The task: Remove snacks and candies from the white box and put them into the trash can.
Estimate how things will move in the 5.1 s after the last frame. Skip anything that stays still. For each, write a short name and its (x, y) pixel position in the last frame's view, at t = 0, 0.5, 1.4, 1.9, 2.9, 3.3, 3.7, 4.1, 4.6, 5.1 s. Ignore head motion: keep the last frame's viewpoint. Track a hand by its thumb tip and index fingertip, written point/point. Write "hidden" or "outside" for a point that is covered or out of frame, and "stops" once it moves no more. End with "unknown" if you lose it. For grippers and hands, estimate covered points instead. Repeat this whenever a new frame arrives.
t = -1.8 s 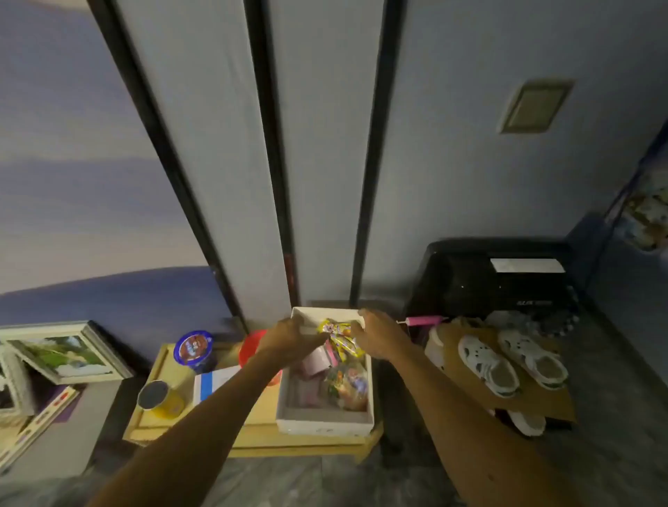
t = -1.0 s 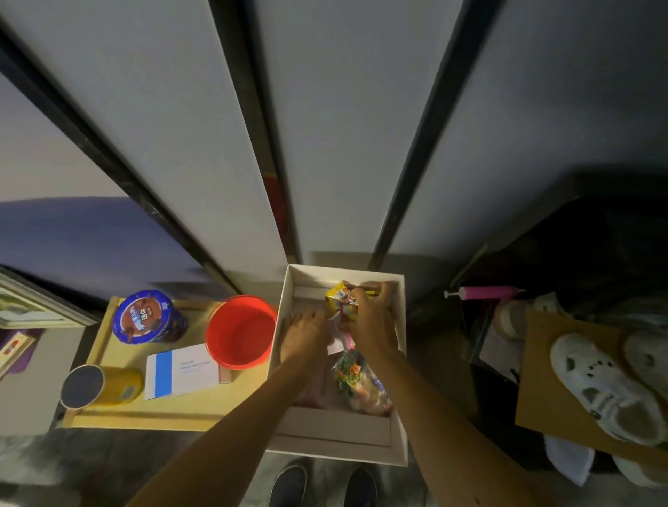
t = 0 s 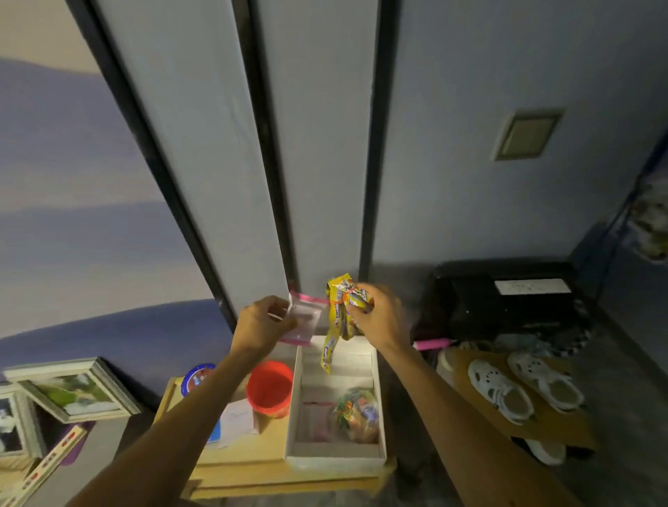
yellow snack packet strip: (340, 308) (436, 356) outside outside outside stops
small pink zip bag: (303, 319) (373, 348) outside outside outside hidden hidden hidden hidden hidden
left hand: (299, 321)/(290, 313) (372, 349)/(365, 333) outside outside outside outside outside outside/(623, 363) (384, 425)/(346, 368) (326, 374)/(297, 349)
right hand: (347, 305)/(355, 287) (456, 354)/(476, 334) outside outside outside outside outside outside (422, 438)/(466, 375) (340, 387)/(372, 359)

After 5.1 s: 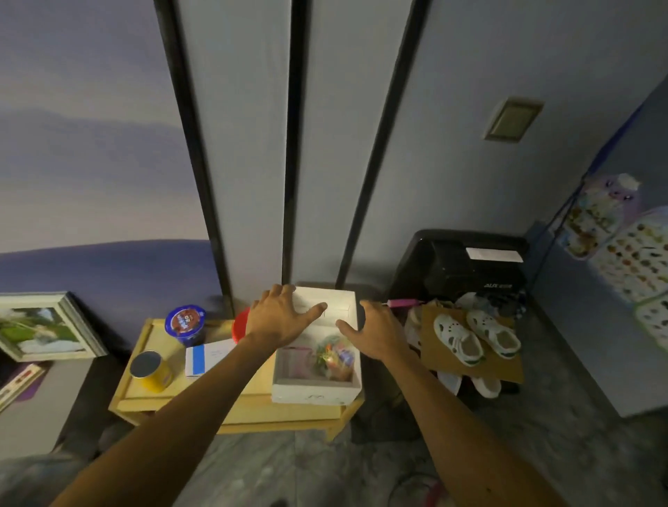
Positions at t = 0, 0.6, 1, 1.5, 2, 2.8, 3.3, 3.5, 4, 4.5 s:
small pink zip bag: (296, 362) (296, 362) (301, 355) (308, 356) (305, 296) (351, 248) (512, 354) (611, 436) outside outside
clear bag of colorful candies: (335, 359) (335, 359) (329, 367) (322, 358) (337, 299) (406, 276) (573, 417) outside outside outside
left hand: (329, 303)/(296, 287) (324, 332)/(295, 338) (305, 355)/(288, 351) (313, 355)/(297, 343) (318, 302)/(299, 281) (363, 266)/(355, 221) (518, 381)/(514, 320) (625, 460)/(598, 385) outside outside/(554, 500)
right hand: (336, 319)/(362, 300) (318, 334)/(331, 323) (323, 361)/(328, 344) (331, 357)/(333, 346) (330, 301)/(339, 284) (402, 271)/(418, 257) (567, 413)/(587, 409) outside outside outside

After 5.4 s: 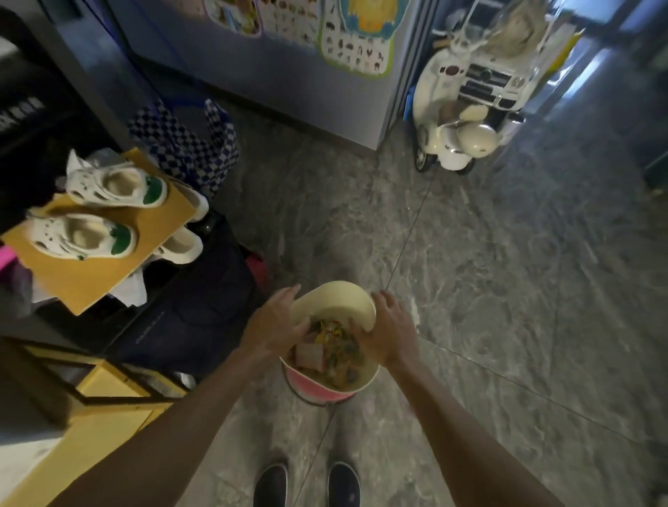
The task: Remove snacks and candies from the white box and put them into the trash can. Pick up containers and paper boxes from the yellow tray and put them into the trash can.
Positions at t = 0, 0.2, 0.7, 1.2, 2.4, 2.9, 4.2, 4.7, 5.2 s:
left hand: (310, 318)/(298, 283) (313, 278)/(290, 239) (224, 69)/(172, 6) outside unknown
right hand: (348, 315)/(372, 290) (368, 282)/(405, 252) (440, 90)/(508, 78) outside unknown

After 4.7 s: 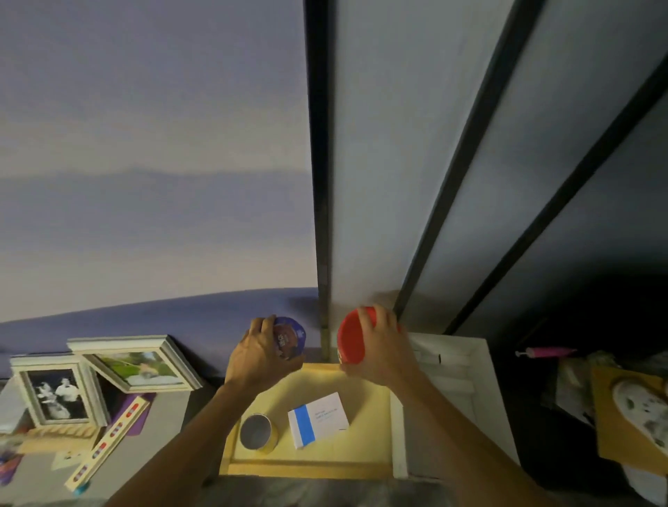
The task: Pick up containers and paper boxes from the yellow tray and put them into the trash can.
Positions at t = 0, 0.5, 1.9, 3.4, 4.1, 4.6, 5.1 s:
blue-lidded snack cup: (287, 338) (311, 329) outside outside outside hidden hidden
red plastic tub: (356, 336) (416, 341) hidden outside outside stops
left hand: (309, 358)/(277, 315) (332, 360)/(313, 293) outside outside outside outside outside
right hand: (337, 365)/(358, 308) (378, 369)/(432, 301) unknown

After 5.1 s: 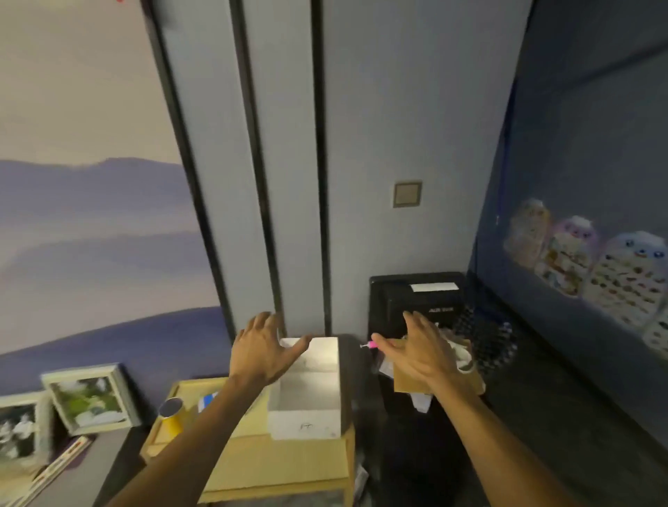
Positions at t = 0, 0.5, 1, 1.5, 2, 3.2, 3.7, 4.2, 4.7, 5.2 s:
yellow can: (173, 415) (173, 415) (173, 415) (173, 415) (173, 413) (156, 292) (239, 308) (354, 411) outside (519, 470)
white and blue paper box: (208, 401) (208, 401) (208, 401) (208, 401) (212, 408) (208, 292) (279, 333) outside outside outside
left hand: (313, 331)/(280, 311) (145, 356)/(123, 346) (133, 376)/(114, 383) (162, 377)/(137, 389) (188, 413)/(166, 403) (168, 296)/(157, 282) (250, 318)/(252, 296) (366, 432)/(380, 387) outside/(488, 493) (533, 499)/(529, 464)
right hand: (371, 333)/(406, 307) (207, 344)/(251, 313) (170, 365)/(214, 341) (183, 381)/(210, 362) (200, 423)/(219, 392) (193, 305)/(225, 287) (262, 335)/(316, 321) (376, 492)/outside outside outside

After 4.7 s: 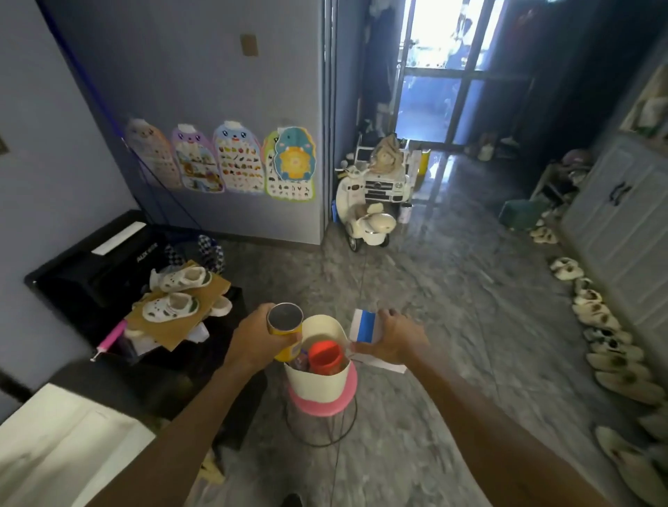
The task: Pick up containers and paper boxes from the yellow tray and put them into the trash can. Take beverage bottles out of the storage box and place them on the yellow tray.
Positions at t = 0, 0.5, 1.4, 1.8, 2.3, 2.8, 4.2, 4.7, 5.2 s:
yellow can: (285, 330) (283, 295) (296, 339) (308, 354) (308, 354) hidden hidden hidden hidden
white and blue paper box: (367, 332) (328, 294) (315, 335) (313, 313) (307, 306) (307, 306) hidden hidden hidden
left hand: (302, 337)/(284, 313) (298, 300)/(283, 288) (305, 344)/(289, 329) (301, 328)/(283, 317) (267, 241)/(242, 237) (208, 193)/(176, 191) unknown
right hand: (342, 349)/(380, 305) (315, 309)/(338, 294) (320, 351)/(316, 323) (318, 326)/(320, 304) (302, 232)/(318, 218) (260, 176)/(281, 167) unknown

